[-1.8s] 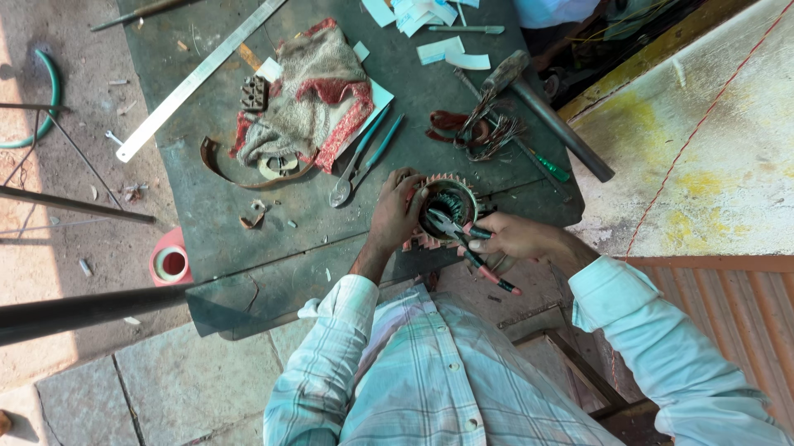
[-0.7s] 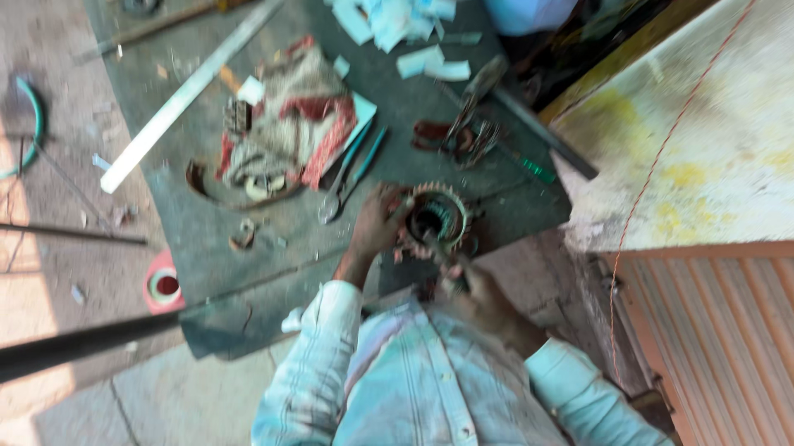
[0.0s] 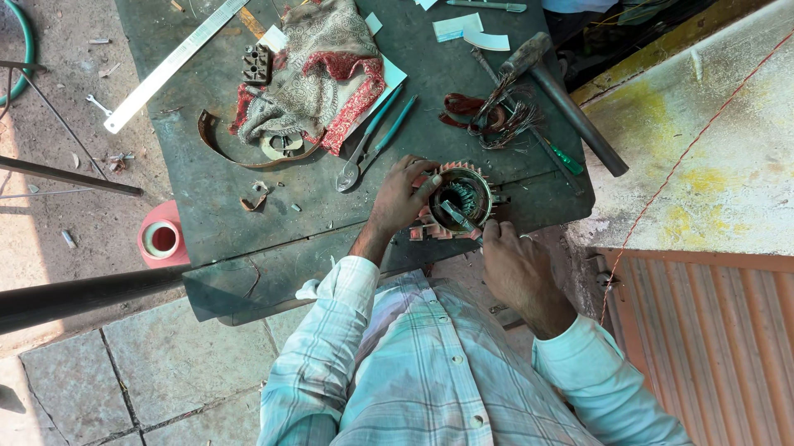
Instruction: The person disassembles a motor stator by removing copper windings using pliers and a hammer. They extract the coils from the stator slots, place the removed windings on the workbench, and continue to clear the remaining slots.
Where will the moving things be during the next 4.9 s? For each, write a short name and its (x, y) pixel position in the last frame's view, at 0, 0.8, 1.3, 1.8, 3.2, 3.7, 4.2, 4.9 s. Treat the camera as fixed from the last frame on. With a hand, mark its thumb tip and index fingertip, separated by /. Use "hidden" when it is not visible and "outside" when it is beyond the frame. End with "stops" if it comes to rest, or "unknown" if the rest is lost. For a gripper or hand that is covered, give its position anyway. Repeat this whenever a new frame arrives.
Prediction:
red and black handled pliers: (473, 230) (488, 236) (475, 248) (480, 245) (466, 257) (473, 232) (470, 231) (478, 246)
right hand: (490, 255)/(496, 237) (477, 251)/(473, 241) (484, 249)/(469, 246) (488, 238)/(470, 244) (461, 273)/(459, 276) (493, 254)/(500, 239) (491, 254)/(501, 238) (472, 261)/(473, 258)

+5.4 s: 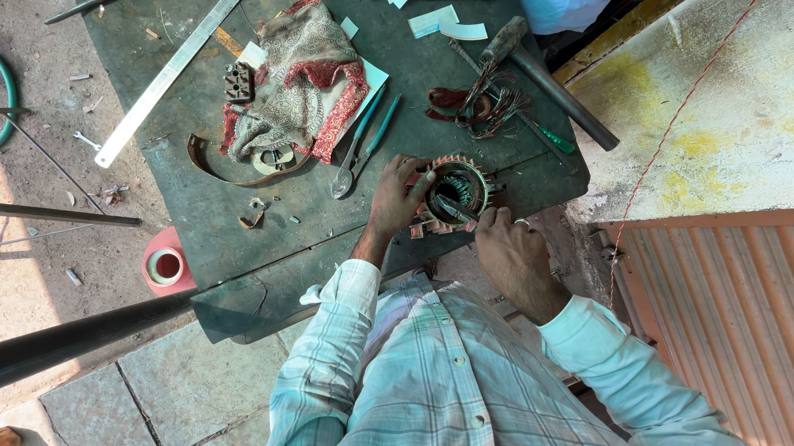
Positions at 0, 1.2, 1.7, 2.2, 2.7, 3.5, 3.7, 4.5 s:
red and black handled pliers: (471, 221) (470, 218) (469, 223) (498, 251) (569, 229) (555, 195) (551, 182) (570, 181)
round finned motor stator: (454, 193) (452, 192) (453, 192) (448, 195) (453, 195) (463, 179) (468, 173) (467, 180)
left hand: (433, 173)/(429, 162) (430, 173)/(427, 161) (430, 173)/(426, 162) (425, 176)/(423, 162) (437, 174)/(432, 149) (469, 210)/(469, 200) (488, 202)/(480, 167) (485, 137)/(479, 137)
right hand: (491, 237)/(499, 228) (483, 228)/(496, 225) (480, 239)/(485, 232) (498, 257)/(486, 265) (569, 238)/(557, 235) (553, 215)/(543, 196) (555, 200)/(537, 191) (573, 195)/(553, 190)

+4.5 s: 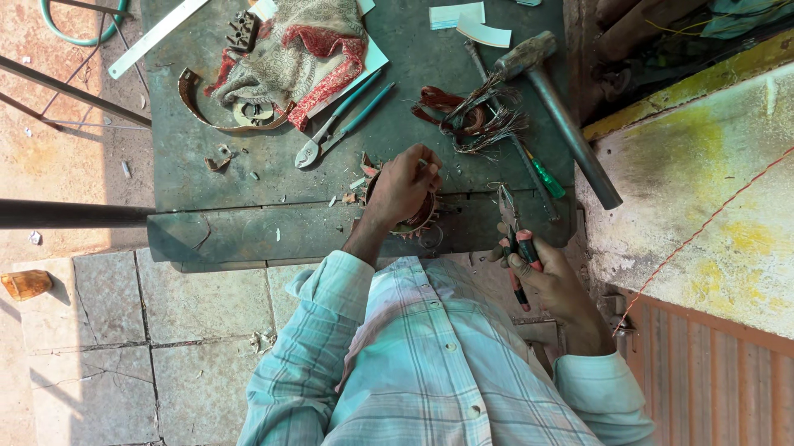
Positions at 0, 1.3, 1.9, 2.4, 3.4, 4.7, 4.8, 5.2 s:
red and black handled pliers: (517, 242) (478, 248) (463, 256) (443, 238) (452, 233) (489, 249) (479, 246) (479, 251)
left hand: (435, 164)/(434, 163) (456, 204)/(451, 200) (401, 242)/(405, 229) (396, 243)/(400, 233) (398, 244)/(402, 237) (391, 250)/(399, 239) (392, 249)/(402, 228) (404, 232)/(425, 205)
right hand: (510, 257)/(500, 244) (472, 272)/(464, 247) (455, 276)/(466, 256) (451, 263)/(455, 218) (461, 255)/(460, 215) (472, 260)/(480, 237) (469, 259)/(477, 225) (468, 261)/(479, 248)

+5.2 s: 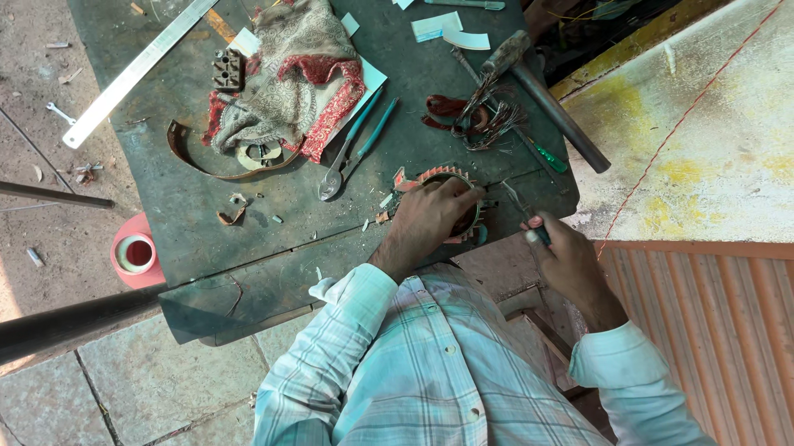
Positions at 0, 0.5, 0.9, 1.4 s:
red and black handled pliers: (533, 222) (522, 230) (534, 237) (530, 247)
left hand: (458, 226)/(474, 194) (479, 199)/(478, 185) (476, 209)/(467, 197) (469, 207)/(464, 200)
right hand: (527, 233)/(532, 219) (516, 245)/(521, 233) (526, 250)/(533, 245) (522, 261)/(526, 251)

